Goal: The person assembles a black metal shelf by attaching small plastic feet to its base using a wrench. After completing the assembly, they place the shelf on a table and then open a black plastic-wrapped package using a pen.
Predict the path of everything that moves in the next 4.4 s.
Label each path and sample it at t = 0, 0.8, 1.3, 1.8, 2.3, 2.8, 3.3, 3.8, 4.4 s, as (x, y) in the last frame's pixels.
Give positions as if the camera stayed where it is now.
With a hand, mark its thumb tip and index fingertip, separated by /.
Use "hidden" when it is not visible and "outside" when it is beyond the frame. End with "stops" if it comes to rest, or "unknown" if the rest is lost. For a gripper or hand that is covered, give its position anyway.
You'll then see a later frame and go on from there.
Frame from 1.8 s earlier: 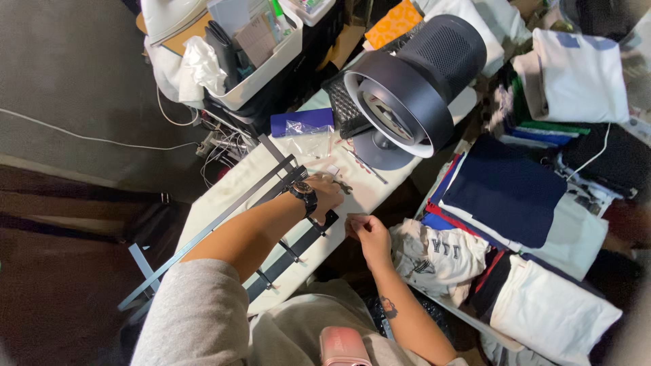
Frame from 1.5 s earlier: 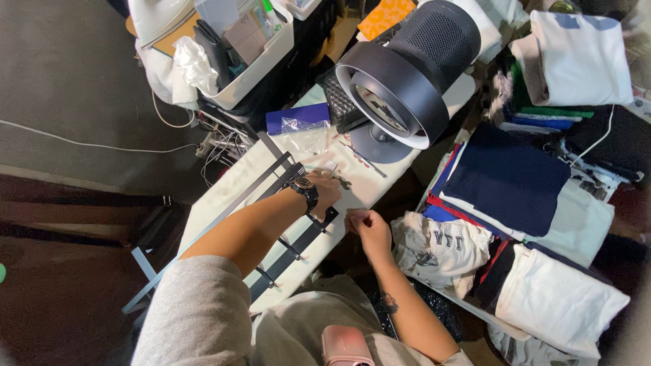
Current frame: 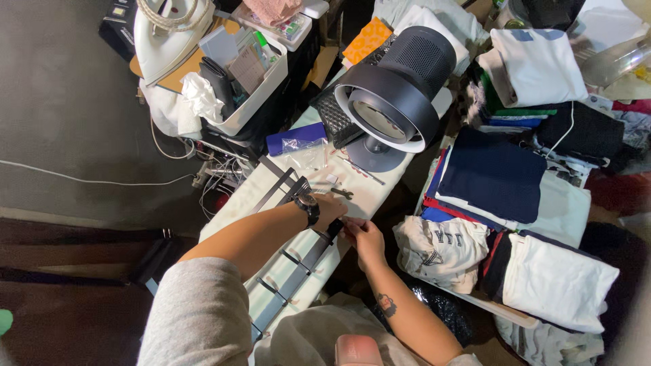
left hand: (333, 221)/(339, 213) (335, 226)/(338, 218) (337, 226)/(339, 217) (336, 226)/(340, 218) (341, 173)/(338, 173) (345, 187)/(346, 185) (353, 184)/(354, 180) (334, 226)/(336, 220) (336, 224)/(340, 219)

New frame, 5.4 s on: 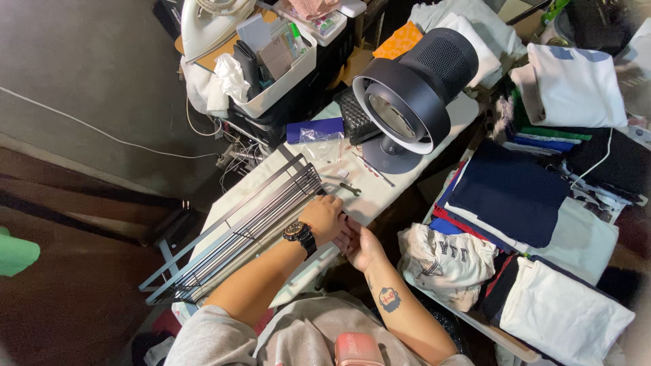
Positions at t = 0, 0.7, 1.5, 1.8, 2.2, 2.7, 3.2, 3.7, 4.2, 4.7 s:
left hand: (342, 216)/(338, 207) (340, 220)/(341, 211) (336, 222)/(340, 210) (337, 223)/(340, 210) (343, 227)/(340, 216) (343, 223)/(340, 221) (340, 164)/(338, 159) (346, 172)/(344, 167) (339, 209)/(336, 207) (267, 283)/(275, 285)
right hand: (352, 220)/(344, 219) (352, 219)/(345, 221) (352, 220)/(344, 222) (353, 221)/(344, 222) (348, 221)/(346, 228) (350, 223)/(339, 222) (354, 224)/(349, 223) (358, 228)/(354, 222) (364, 233)/(361, 225) (279, 281)/(272, 275)

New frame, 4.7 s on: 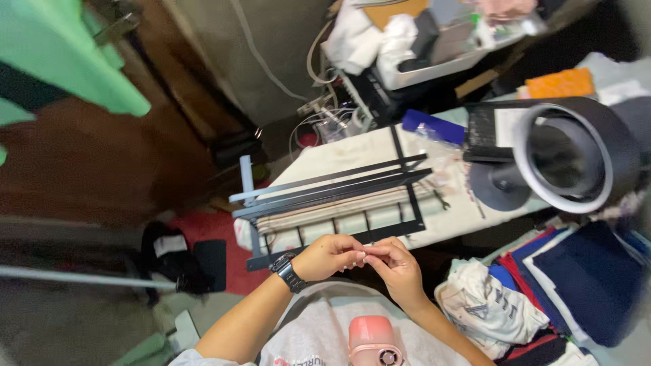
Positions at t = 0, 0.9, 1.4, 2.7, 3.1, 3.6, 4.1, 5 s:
left hand: (361, 254)/(364, 260) (437, 212)/(441, 208) (453, 196)/(448, 191) (259, 266)/(262, 263) (254, 266)/(257, 265) stops
right hand: (369, 258)/(367, 250) (437, 290)/(437, 288) (456, 319)/(453, 314) (248, 276)/(241, 262) (247, 279)/(236, 265) (248, 280)/(236, 266) (246, 279)/(238, 263) (253, 279)/(246, 263)

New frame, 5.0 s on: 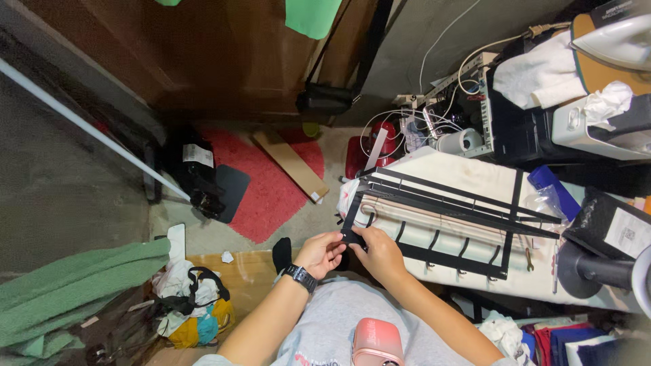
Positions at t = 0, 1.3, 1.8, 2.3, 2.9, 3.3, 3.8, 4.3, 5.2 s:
right hand: (352, 246)/(355, 228) (344, 238)/(343, 226) (337, 239)/(334, 232) (340, 240)/(338, 234) (341, 245)/(340, 237) (341, 248)/(345, 236) (343, 250)/(344, 237) (346, 248)/(345, 236) (346, 244)/(347, 234)

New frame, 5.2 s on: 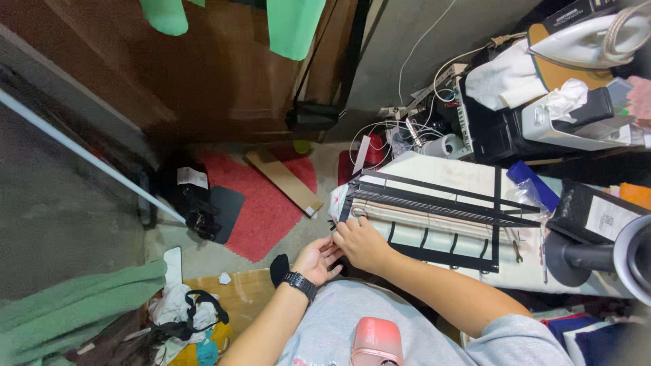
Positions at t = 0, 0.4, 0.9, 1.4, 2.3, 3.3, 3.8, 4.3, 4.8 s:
black metal rack with hooks: (425, 215) (430, 213) (445, 209) (440, 204) (465, 205) (516, 219) (525, 228) stops
small metal wrench: (517, 251) (517, 251) (517, 251) (517, 251) (517, 251) (517, 251) (517, 251) (521, 265) (552, 315)
small translucent plastic cap: hidden hidden hidden (382, 156) (465, 111) (532, 207) (561, 248) stops
left hand: (327, 238)/(336, 238) (328, 240)/(338, 240) (348, 239)/(348, 237) (353, 242)/(356, 240) (341, 243)/(344, 243) (330, 237)/(335, 240) (345, 227)/(340, 222) (554, 271)/(561, 271) (577, 304)/(578, 305)
right hand: (342, 248)/(342, 238) (340, 244)/(344, 236) (395, 206)/(402, 197) (383, 174)/(379, 175) (471, 143)/(467, 127) (521, 279)/(525, 266) (487, 318)/(491, 314) (466, 349)/(465, 339) (434, 333)/(432, 323)

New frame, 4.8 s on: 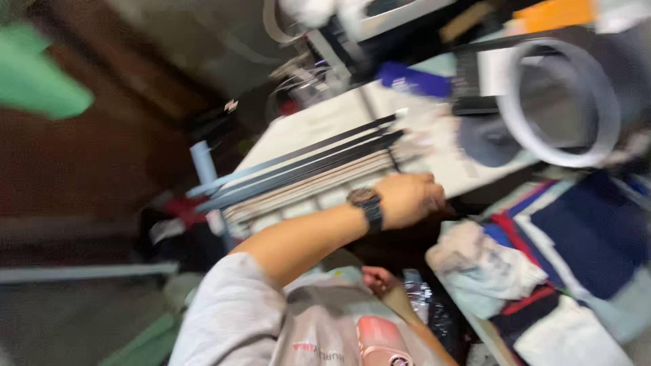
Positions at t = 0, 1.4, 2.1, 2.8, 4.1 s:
black metal rack with hooks: (305, 183) (259, 205) (262, 204) (263, 205) (274, 203)
small metal wrench: (446, 206) (243, 274) (243, 271) (242, 269) (251, 257)
left hand: (420, 204)/(424, 203) (219, 281)/(220, 278) (218, 277)/(219, 274) (215, 272)/(216, 268) (227, 262)/(227, 256)
right hand: (365, 280)/(363, 270) (248, 267)/(244, 270) (249, 266)/(247, 270) (250, 267)/(247, 271) (256, 267)/(251, 267)

